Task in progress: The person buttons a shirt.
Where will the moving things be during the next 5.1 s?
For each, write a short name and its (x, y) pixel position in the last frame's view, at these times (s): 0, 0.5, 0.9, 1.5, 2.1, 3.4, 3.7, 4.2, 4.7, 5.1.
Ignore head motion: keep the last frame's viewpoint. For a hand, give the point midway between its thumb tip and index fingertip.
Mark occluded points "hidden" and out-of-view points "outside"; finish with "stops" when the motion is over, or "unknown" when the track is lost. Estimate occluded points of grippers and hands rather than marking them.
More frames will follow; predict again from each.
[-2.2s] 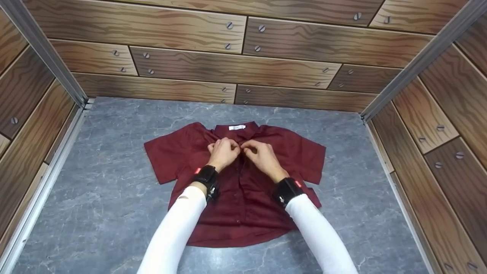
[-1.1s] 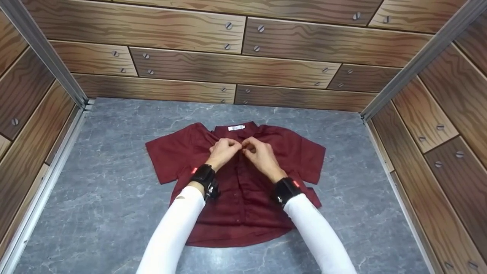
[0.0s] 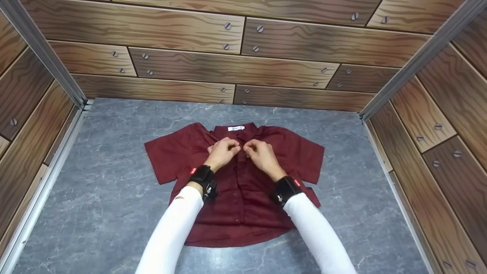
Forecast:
left hand: (248, 152) (248, 150) (248, 152) (249, 151) (248, 151) (229, 170) (229, 167) (236, 163) (238, 167) (242, 167)
right hand: (252, 151) (252, 150) (252, 150) (254, 150) (250, 157) (257, 165) (258, 161) (257, 159) (256, 167) (251, 167)

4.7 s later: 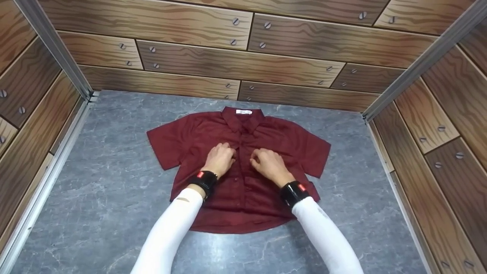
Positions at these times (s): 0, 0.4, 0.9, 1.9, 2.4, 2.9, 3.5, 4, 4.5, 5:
right hand: (259, 162) (254, 163) (250, 163) (250, 162) (250, 168) (255, 167) (253, 163) (251, 163) (250, 163) (250, 159)

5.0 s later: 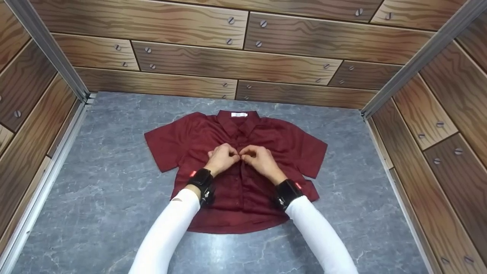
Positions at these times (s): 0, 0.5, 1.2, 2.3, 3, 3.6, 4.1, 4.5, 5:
left hand: (246, 162) (248, 157) (247, 160) (243, 156) (225, 158) (198, 156) (199, 156) (230, 172) (244, 180)
right hand: (248, 158) (251, 156) (252, 159) (255, 157) (264, 155) (296, 162) (298, 161) (273, 165) (268, 163)

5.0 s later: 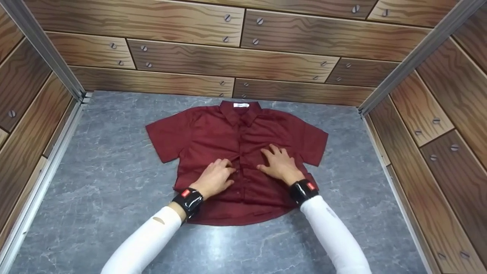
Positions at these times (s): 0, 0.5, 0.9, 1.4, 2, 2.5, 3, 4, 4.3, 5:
left hand: (242, 178) (247, 181) (247, 179) (249, 176) (249, 173) (248, 176) (251, 176) (251, 173) stops
right hand: (266, 161) (258, 172) (260, 179) (253, 177) (253, 173) (256, 179) (259, 175) (255, 171) stops

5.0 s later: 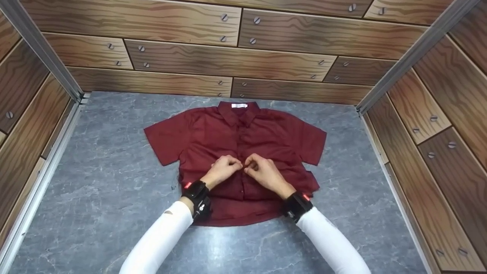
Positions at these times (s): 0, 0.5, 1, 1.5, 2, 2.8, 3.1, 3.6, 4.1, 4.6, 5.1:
left hand: (250, 169) (249, 169) (250, 167) (250, 167) (250, 168) (249, 170) (247, 172) (245, 167) (221, 157) (220, 151) (216, 147)
right hand: (253, 170) (254, 167) (254, 167) (255, 169) (256, 170) (256, 172) (252, 175) (253, 178) (262, 161) unknown

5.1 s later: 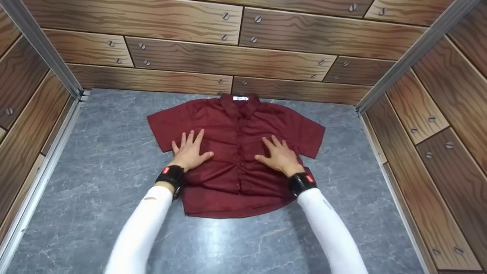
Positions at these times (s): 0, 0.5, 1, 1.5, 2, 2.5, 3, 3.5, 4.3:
left hand: (216, 145) (189, 163) (194, 164) (191, 154) (195, 172) (192, 159) (192, 150) (194, 137) (190, 154)
right hand: (267, 150) (303, 160) (307, 154) (303, 172) (307, 161) (310, 149) (307, 142) (302, 138) (297, 172)

